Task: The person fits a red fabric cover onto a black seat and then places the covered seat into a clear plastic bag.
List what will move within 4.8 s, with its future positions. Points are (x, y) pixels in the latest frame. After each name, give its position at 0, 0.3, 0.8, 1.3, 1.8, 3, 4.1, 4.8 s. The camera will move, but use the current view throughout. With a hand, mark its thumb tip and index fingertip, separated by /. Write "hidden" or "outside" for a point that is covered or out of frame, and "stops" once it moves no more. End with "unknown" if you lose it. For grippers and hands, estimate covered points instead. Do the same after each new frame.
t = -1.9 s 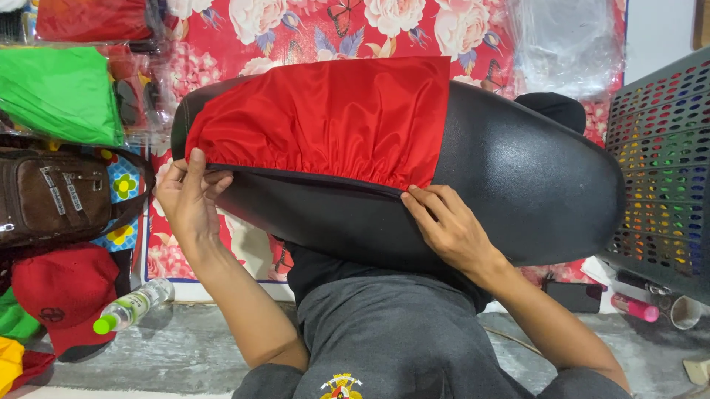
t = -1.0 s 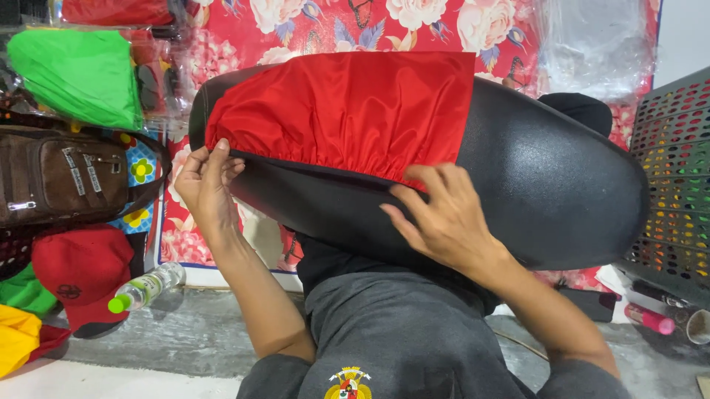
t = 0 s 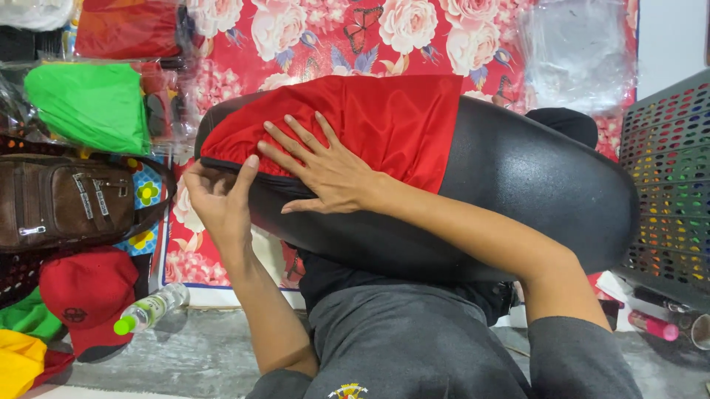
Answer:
red fabric cover with black elastic trim: (344, 131) (343, 130) (342, 131) (342, 130) (341, 132) (341, 134) (376, 135) (381, 132)
left hand: (251, 160)/(214, 159) (259, 164)/(226, 165) (269, 164)/(227, 167) (271, 168)/(239, 170) (278, 174)/(255, 177) (295, 177)/(257, 169) (295, 185)/(295, 173) (306, 188)/(294, 166)
right hand: (283, 212)/(261, 148) (284, 211)/(268, 139) (283, 209)/(270, 137) (282, 210)/(269, 137) (283, 210)/(270, 138) (285, 208)/(268, 138) (344, 125)/(301, 91) (322, 178)/(324, 177)

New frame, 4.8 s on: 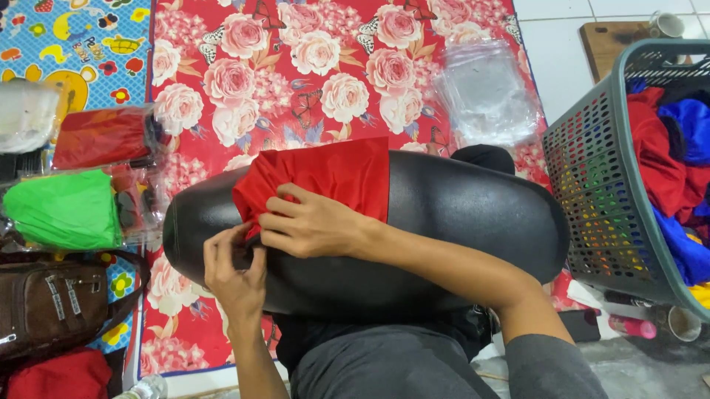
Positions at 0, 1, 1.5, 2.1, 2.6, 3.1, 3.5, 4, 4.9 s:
red fabric cover with black elastic trim: (319, 186) (325, 189) (325, 190) (326, 193) (315, 192) (314, 186) (314, 184) (295, 201) (305, 203)
left hand: (263, 246)/(249, 228) (278, 243)/(268, 234) (277, 252)/(269, 237) (275, 246)/(266, 236) (269, 245)/(258, 235) (273, 244)/(263, 233) (267, 247)/(257, 240) (251, 247)/(245, 254) (197, 246)/(193, 254)
right hand: (270, 235)/(270, 233) (313, 232)/(299, 223) (301, 252)/(280, 240) (327, 235)/(283, 235) (326, 217)/(296, 229) (330, 224)/(286, 230) (296, 231)/(271, 229) (321, 265)/(307, 242) (362, 258)/(357, 250)

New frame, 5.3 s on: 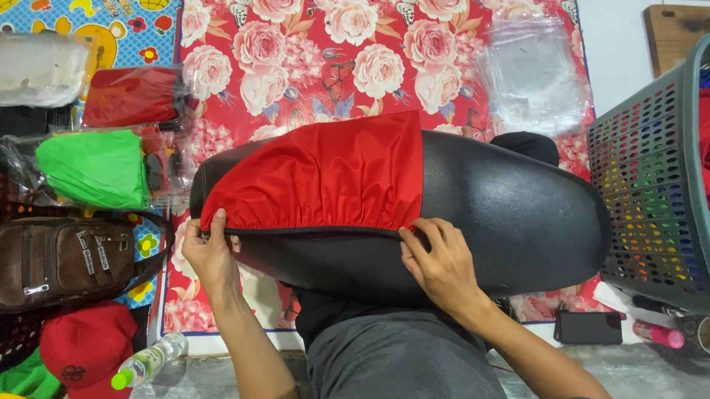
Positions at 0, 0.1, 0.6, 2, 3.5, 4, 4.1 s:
red fabric cover with black elastic trim: (325, 177) (325, 176) (323, 177) (341, 173) (372, 160) (383, 165) (384, 164)
left hand: (218, 209)/(213, 224) (218, 209)/(213, 224) (218, 211)/(212, 225) (247, 229)/(235, 224) (359, 220)/(373, 217) (366, 226)/(370, 227) (366, 229)/(367, 229)
right hand: (402, 240)/(400, 229) (405, 242)/(402, 230) (406, 238)/(402, 227) (387, 242)/(389, 232) (379, 210)/(390, 207) (375, 228)/(386, 216) (376, 230)/(385, 218)

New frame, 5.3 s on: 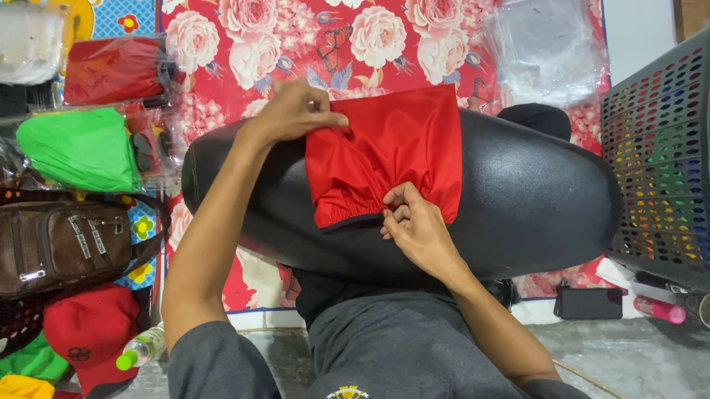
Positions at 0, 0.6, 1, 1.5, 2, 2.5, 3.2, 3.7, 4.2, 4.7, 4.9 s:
red fabric cover with black elastic trim: (385, 155) (381, 153) (380, 150) (381, 150) (378, 151) (369, 154) (350, 218) (349, 217) (341, 204) (336, 199) (334, 200)
left hand: (344, 123)/(322, 127) (332, 110)/(316, 114) (336, 227)/(324, 211) (323, 222)/(329, 216) (320, 221)/(323, 215) (328, 238)/(330, 229) (359, 294)/(367, 241) (348, 283)/(349, 269) (301, 233)/(305, 225) (289, 204)/(287, 187) (286, 205)/(276, 190)
right hand: (389, 215)/(388, 204) (382, 216)/(385, 203) (385, 208)/(387, 198) (383, 211)/(382, 201) (375, 213)/(365, 214) (339, 240)/(344, 214) (435, 259)/(430, 248) (432, 257)/(420, 242) (404, 189)/(405, 184) (399, 176)/(389, 146) (400, 178)/(392, 148)

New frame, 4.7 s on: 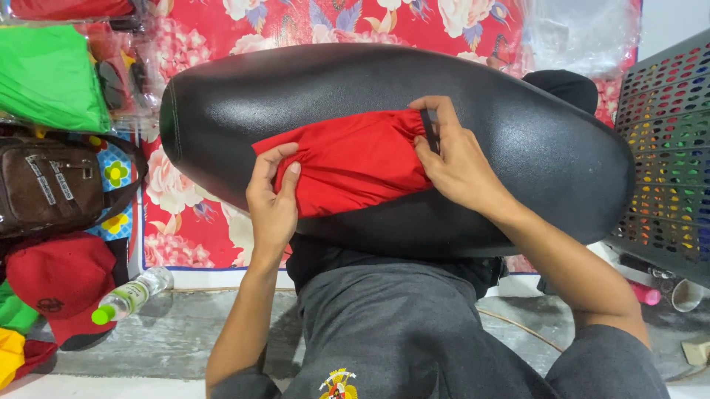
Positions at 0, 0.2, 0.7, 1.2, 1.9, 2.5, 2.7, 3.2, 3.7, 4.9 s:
left hand: (297, 162)/(295, 143) (293, 164)/(282, 146) (291, 150)/(290, 144) (290, 137)/(293, 129) (284, 136)/(288, 129) (363, 184)/(357, 163) (418, 181)/(402, 133) (437, 183)/(415, 124) (391, 178)/(367, 121) (285, 173)/(265, 128)
right hand: (422, 142)/(414, 108) (422, 145)/(417, 110) (421, 142)/(418, 113) (414, 113)/(410, 113) (420, 89)/(428, 127) (405, 101)/(419, 116) (404, 107)/(414, 105) (431, 96)/(417, 84) (394, 163)/(391, 100) (398, 156)/(391, 103)

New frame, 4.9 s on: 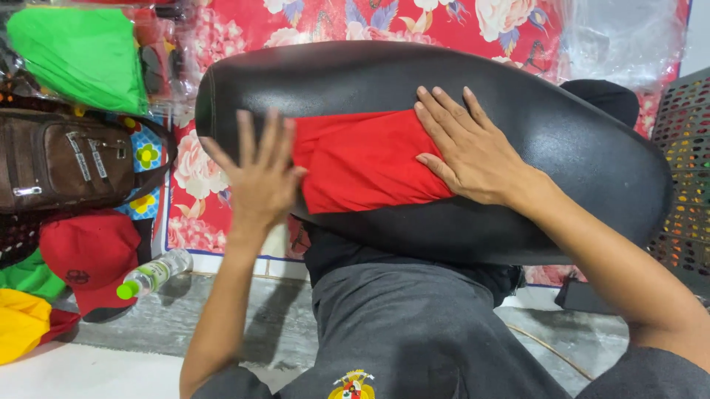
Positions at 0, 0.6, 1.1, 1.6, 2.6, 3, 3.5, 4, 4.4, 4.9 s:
red fabric cover with black elastic trim: (366, 161) (372, 169) (365, 170) (380, 161) (489, 126) (491, 139) (506, 157) (507, 159) (506, 171) (483, 166)
left hand: (309, 165)/(292, 118) (432, 124)/(418, 103) (431, 133)/(413, 120) (453, 153)/(455, 112) (479, 234)/(491, 210) (484, 232)/(488, 214) (512, 257)/(519, 244) (518, 256)/(537, 251) (505, 76)/(476, 76) (500, 58)/(462, 80)
right hand: (423, 155)/(421, 102) (423, 160)/(437, 94) (409, 169)/(444, 87) (435, 183)/(494, 74) (513, 208)/(500, 182) (516, 250)/(555, 215) (515, 230)/(524, 208) (550, 209)/(532, 196) (553, 211)/(531, 201) (545, 217)/(515, 193)

